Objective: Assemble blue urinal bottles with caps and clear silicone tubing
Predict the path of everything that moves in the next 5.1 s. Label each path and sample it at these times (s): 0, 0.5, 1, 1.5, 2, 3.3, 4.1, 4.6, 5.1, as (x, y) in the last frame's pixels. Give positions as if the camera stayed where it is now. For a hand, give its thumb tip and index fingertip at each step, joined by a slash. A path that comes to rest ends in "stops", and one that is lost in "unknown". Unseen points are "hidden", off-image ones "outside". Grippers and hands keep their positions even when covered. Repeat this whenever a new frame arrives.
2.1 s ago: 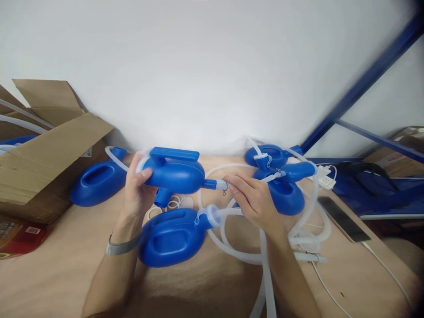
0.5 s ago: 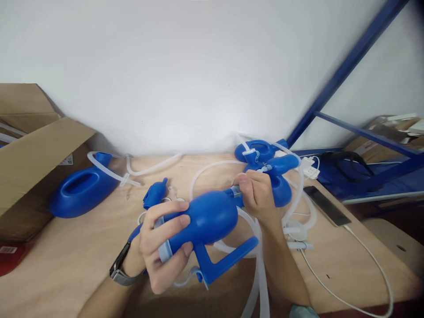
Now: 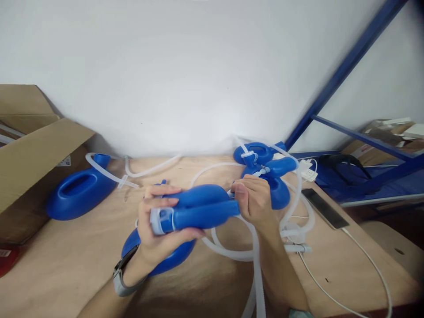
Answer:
blue funnel cup with handle: (197, 210) (180, 192) (178, 194) (170, 187) (175, 189) (168, 188) (124, 227) (133, 236) (155, 212)
clear ribbed tube with cap: (258, 261) (255, 263) (259, 267) (262, 266) (261, 270) (242, 265) (178, 297) (192, 285) (200, 280)
left hand: (201, 229)/(174, 208) (184, 197)/(161, 185) (177, 196)/(157, 184) (166, 191)/(146, 177) (172, 192)/(153, 180) (168, 193)/(147, 176) (100, 257)/(123, 259) (131, 281)/(140, 275) (147, 241)/(163, 235)
right hand: (236, 183)/(234, 202) (223, 183)/(213, 179) (217, 195)/(212, 186) (214, 190)/(206, 181) (217, 192)/(214, 163) (198, 201)/(195, 184) (220, 225)/(204, 218) (216, 237)/(199, 233) (225, 242)/(208, 238)

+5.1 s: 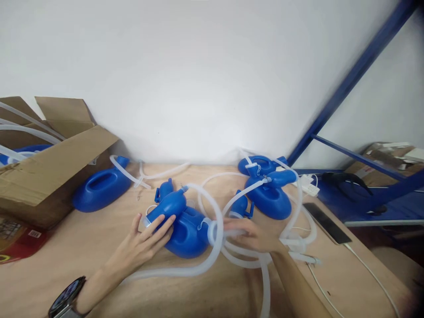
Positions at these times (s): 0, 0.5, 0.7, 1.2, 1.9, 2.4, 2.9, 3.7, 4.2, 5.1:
blue funnel cup with handle: (168, 208) (172, 206) (193, 158) (225, 146) (216, 147) stops
blue urinal bottle: (186, 233) (199, 224) (205, 187) (226, 167) (215, 168) stops
clear ribbed tube with cap: (209, 263) (227, 260) (208, 237) (179, 203) (174, 231) stops
blue funnel cup with handle: (165, 190) (165, 190) (165, 190) (165, 190) (165, 190) (165, 190) (169, 191) (175, 192) (184, 198) (183, 206)
white plastic ring: hidden hidden (152, 211) (152, 211) (152, 211) (153, 209) (158, 200) (165, 196) (178, 200) (174, 210)
left hand: (160, 233)/(174, 229) (154, 242)/(164, 231) (146, 240)/(154, 219) (144, 240)/(143, 225) (158, 238)/(164, 223) (158, 211)/(158, 205) (161, 204)/(158, 195) (168, 203)/(167, 189) (177, 209)/(179, 193) (175, 188)/(189, 186)
right hand: (230, 236)/(216, 232) (251, 209)/(242, 201) (257, 178)/(254, 171) (238, 163)/(243, 157) (216, 169)/(214, 165) (208, 212)/(200, 208) unknown

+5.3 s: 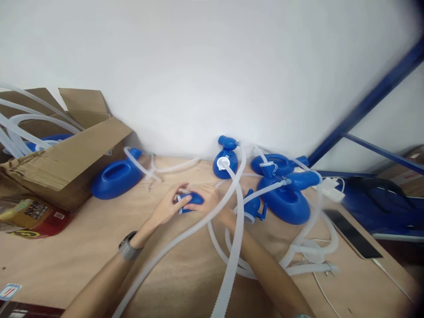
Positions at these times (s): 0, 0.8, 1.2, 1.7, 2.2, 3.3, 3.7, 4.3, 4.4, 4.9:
blue funnel cup with handle: (191, 201) (181, 238) stops
blue urinal bottle: (117, 178) (117, 178) (117, 178) (123, 177) (127, 208) (150, 201) (148, 201) (149, 200) stops
white plastic ring: (180, 203) (181, 260) stops
white plastic ring: hidden (181, 196) (172, 194) (176, 197) (176, 197) (178, 181) (179, 182) (179, 182) (178, 181) (179, 175)
white plastic ring: (185, 196) (185, 196) (180, 192) (203, 192) (200, 188) hidden hidden hidden hidden hidden
left hand: (188, 195)/(189, 189) (181, 201)/(181, 193) (179, 193)/(180, 193) (126, 172)/(113, 162) (127, 195)/(124, 188) (154, 191)/(154, 183) (153, 192)/(154, 184) (154, 192)/(154, 183) (154, 191)/(154, 184) (153, 189)/(149, 184)
right hand: (184, 207)/(184, 194) (198, 206)/(192, 196) (175, 195)/(173, 185) (199, 188)/(204, 197) (197, 180)/(196, 189) (169, 187)/(167, 177) (170, 188)/(167, 178) (169, 185)/(166, 173) (170, 182)/(168, 170) (171, 173)/(175, 164)

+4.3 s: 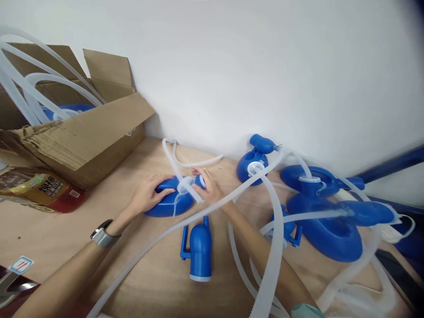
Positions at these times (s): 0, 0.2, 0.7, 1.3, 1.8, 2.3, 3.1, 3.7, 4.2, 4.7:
blue urinal bottle: (168, 197) (169, 198) (172, 197) (159, 187) (153, 188) (149, 196) (141, 191) stops
clear ribbed tube with cap: (174, 156) (174, 156) (174, 156) (174, 156) (174, 156) (174, 156) (174, 156) (174, 156) (174, 156) (156, 156)
white plastic ring: (202, 181) (201, 180) (201, 172) (183, 157) (179, 157) (183, 170) (172, 167) (173, 168) stops
white plastic ring: hidden hidden hidden hidden (228, 202) (225, 204) (219, 215) stops
left hand: (175, 189)/(174, 177) (175, 188)/(174, 178) (175, 186)/(169, 178) (160, 174)/(155, 168) (151, 174)/(147, 167) (149, 186)/(148, 178) (151, 181)/(145, 171) (151, 179)/(144, 170) (150, 179)/(145, 172) (152, 179)/(147, 173)
right hand: (192, 184)/(190, 168) (193, 180)/(192, 165) (194, 168)/(199, 159) (201, 203)/(200, 197) (224, 203)/(223, 192) (225, 210)/(220, 198) (213, 222)/(212, 212) (211, 194)/(203, 185) (179, 170)/(181, 164) (167, 162)/(168, 154)

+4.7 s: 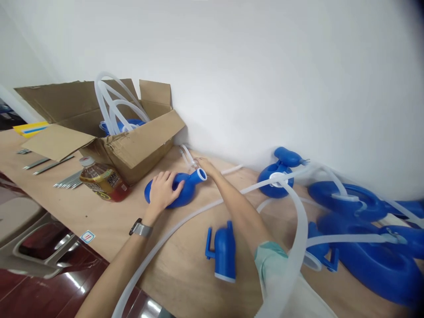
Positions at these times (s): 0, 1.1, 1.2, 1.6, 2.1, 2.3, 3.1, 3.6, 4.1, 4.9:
clear ribbed tube with cap: (191, 161) (225, 140) (228, 143) (217, 145) (203, 151) (182, 146) (196, 137) (186, 137) (181, 136) (196, 133)
left hand: (183, 180)/(179, 175) (183, 181)/(178, 175) (183, 181)/(178, 175) (186, 184)/(180, 177) (189, 186)/(180, 179) (188, 188)/(181, 180) (188, 187)/(179, 181) (189, 186)/(180, 180) (190, 185)/(179, 182) (192, 186)/(193, 161)
right hand: (193, 167)/(193, 161) (192, 176)/(199, 168) (191, 179)/(199, 168) (191, 180)/(190, 163) (189, 177)/(193, 162) (198, 186)/(190, 171) (195, 168)/(197, 169) (193, 166)/(195, 169) (194, 166)/(196, 168) (210, 166)/(197, 172)

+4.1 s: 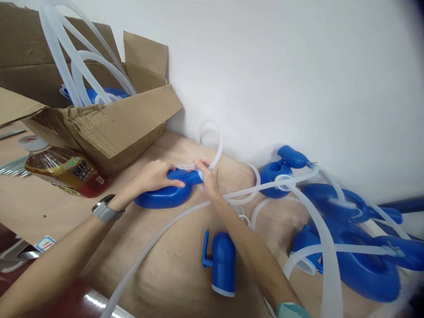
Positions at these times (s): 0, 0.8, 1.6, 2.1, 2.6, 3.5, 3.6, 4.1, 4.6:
blue urinal bottle: (164, 189) (170, 196) stops
clear ribbed tube with cap: (211, 123) (210, 118) (211, 120) (213, 120) (216, 118) (219, 119) (219, 118) (216, 119) (215, 118)
left hand: (187, 183)/(172, 176) (189, 183)/(192, 153) (199, 184)/(203, 164) (200, 179)/(202, 158) (198, 178)/(196, 150) (202, 177)/(208, 167) (203, 177)/(208, 168) (200, 176)/(207, 164) (195, 169)/(191, 174)
right hand: (193, 160)/(195, 162) (211, 161)/(194, 167) (209, 164)/(198, 163) (210, 166)/(209, 161) (204, 168)/(205, 161) (198, 171)/(203, 167) (198, 171)/(203, 167) (196, 170)/(201, 162) (192, 175)/(199, 160)

